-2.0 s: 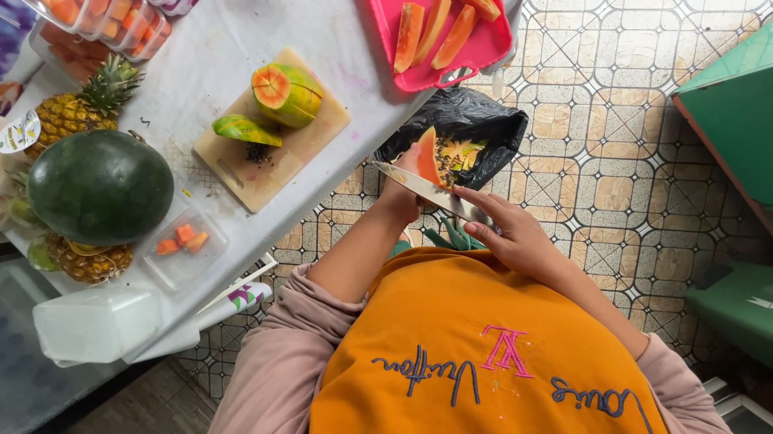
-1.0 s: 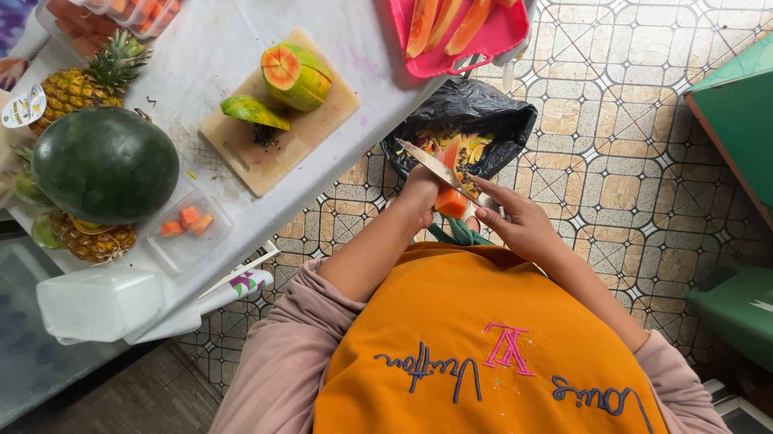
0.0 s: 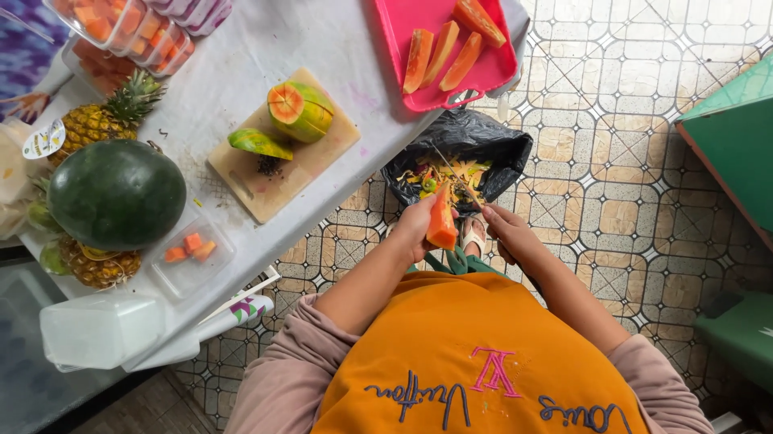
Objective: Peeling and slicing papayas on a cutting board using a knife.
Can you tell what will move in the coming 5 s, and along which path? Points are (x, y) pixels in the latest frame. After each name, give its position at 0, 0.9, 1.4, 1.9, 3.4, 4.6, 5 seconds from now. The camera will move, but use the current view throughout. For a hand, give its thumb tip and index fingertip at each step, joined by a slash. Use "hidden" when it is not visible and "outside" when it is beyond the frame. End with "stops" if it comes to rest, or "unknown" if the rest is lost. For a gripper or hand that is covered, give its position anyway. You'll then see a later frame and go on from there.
large kitchen knife with black handle: (473, 199) (455, 203) (460, 195) (484, 196) (463, 202) (524, 177) (524, 155)
papaya wedge: (442, 217) (441, 209) (443, 219) (393, 228) (327, 227) (474, 203) (478, 147)
left hand: (431, 193)/(445, 202) (442, 184)/(458, 186) (448, 190)/(463, 200) (393, 207)/(413, 211) (322, 209)/(347, 208) (484, 179)/(501, 177) (441, 129)/(451, 140)
right hand: (484, 207)/(480, 207) (466, 220)/(463, 192) (474, 214)/(473, 188) (481, 197)/(481, 171) (453, 202)/(455, 192) (530, 181)/(512, 169) (532, 174)/(522, 149)

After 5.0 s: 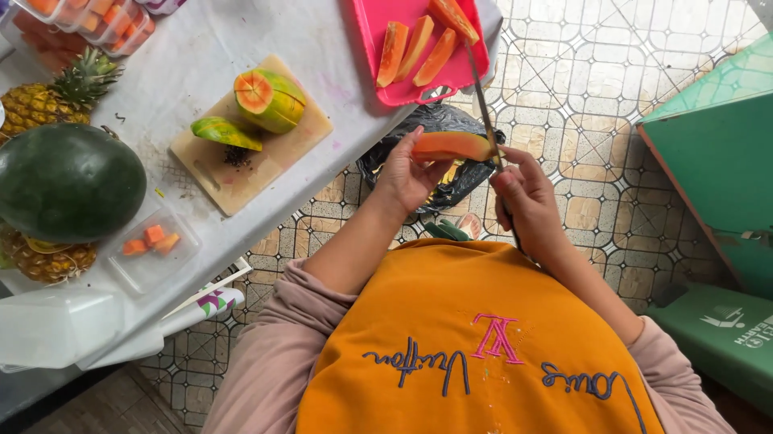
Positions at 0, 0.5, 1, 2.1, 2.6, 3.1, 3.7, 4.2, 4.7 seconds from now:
large kitchen knife with black handle: (496, 157) (443, 207) (441, 210) (447, 186) (466, 192) (472, 179) (427, 226) (434, 214) (440, 208)
papaya wedge: (453, 146) (432, 167) (442, 183) (440, 196) (441, 212) (401, 206) (415, 183) (424, 189) (432, 203)
left hand: (417, 127)/(427, 138) (424, 129)/(413, 144) (443, 145)/(431, 148) (434, 157)/(446, 156) (443, 169)/(449, 172) (393, 171)/(411, 177) (400, 148)/(415, 150) (408, 147)/(425, 147) (418, 159)/(438, 160)
right hand: (503, 175)/(495, 150) (449, 227)/(455, 180) (448, 230)/(452, 191) (454, 200)/(453, 169) (461, 184)/(458, 188) (470, 165)/(458, 174) (434, 242)/(429, 195) (443, 233)/(441, 194) (452, 226)/(452, 186)

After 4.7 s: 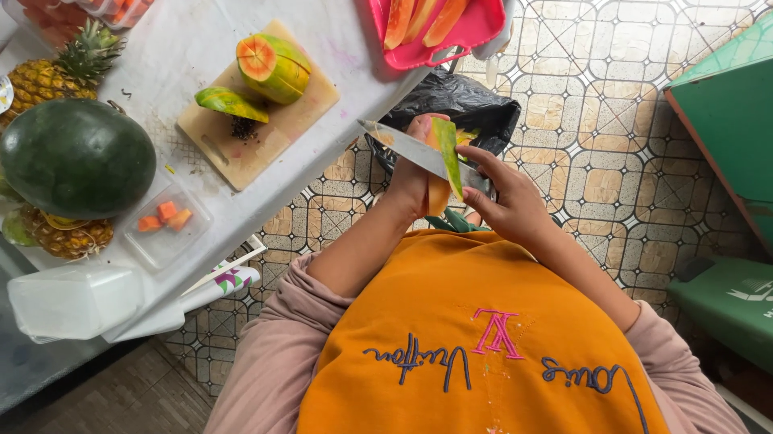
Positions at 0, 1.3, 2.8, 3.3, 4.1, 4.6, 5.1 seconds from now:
large kitchen knife with black handle: (449, 170) (466, 153) (454, 139) (459, 140) (460, 140) (458, 138) (476, 143)
papaya wedge: (441, 166) (442, 178) (444, 165) (442, 171) (441, 166) (441, 172) (393, 174)
left hand: (425, 119)/(446, 120) (430, 140)/(447, 146) (446, 122)/(460, 113) (455, 167)/(454, 122) (451, 167)/(451, 124) (447, 172)/(448, 129) (397, 171)/(402, 139)
right hand: (462, 188)/(461, 145) (469, 149)/(461, 152) (462, 148)/(461, 121) (469, 150)/(463, 120) (472, 149)/(460, 125) (464, 152)/(463, 136) (474, 129)/(466, 155)

